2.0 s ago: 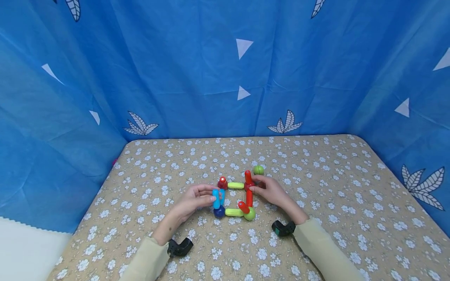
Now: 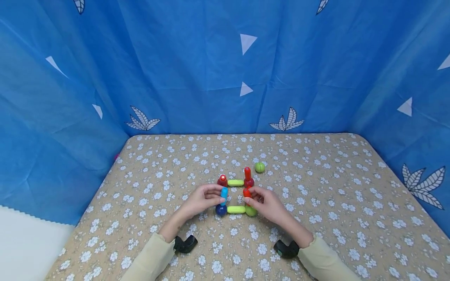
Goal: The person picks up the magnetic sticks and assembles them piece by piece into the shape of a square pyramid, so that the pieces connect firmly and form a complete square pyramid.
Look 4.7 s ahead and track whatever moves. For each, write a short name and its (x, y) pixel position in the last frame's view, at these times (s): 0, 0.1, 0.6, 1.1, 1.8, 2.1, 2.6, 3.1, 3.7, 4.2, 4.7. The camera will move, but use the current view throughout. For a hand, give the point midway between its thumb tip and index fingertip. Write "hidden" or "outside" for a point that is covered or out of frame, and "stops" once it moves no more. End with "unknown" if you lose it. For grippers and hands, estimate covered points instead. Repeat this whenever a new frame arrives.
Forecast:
red magnetic stick: (247, 173) (247, 173) (247, 173) (247, 173) (247, 175) (246, 177) (245, 179) (245, 180) (245, 180) (244, 181) (242, 182)
left hand: (225, 197) (224, 197) (224, 197) (222, 194) (221, 182) (221, 181) (222, 183) (222, 183) (221, 184) (226, 188) (226, 189)
right hand: (244, 201) (245, 200) (244, 201) (245, 197) (246, 177) (245, 179) (244, 181) (243, 182) (246, 182) (244, 186) (241, 188)

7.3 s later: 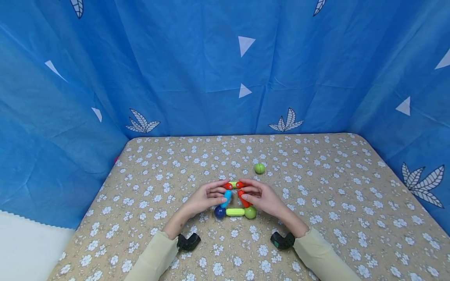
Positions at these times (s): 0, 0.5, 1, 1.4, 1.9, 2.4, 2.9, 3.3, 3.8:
green magnetic ball: (260, 168) (260, 168) (259, 168) (256, 169) (236, 184) (235, 186) stops
right hand: (240, 189) (257, 174) (257, 167) (254, 169) (235, 182) (234, 186) (238, 184) (242, 182) (244, 194)

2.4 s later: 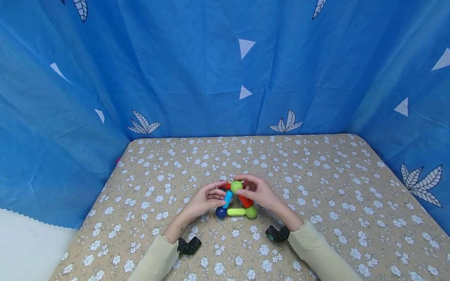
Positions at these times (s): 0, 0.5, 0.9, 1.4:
right hand: (235, 186) (239, 184) (243, 183) (245, 194)

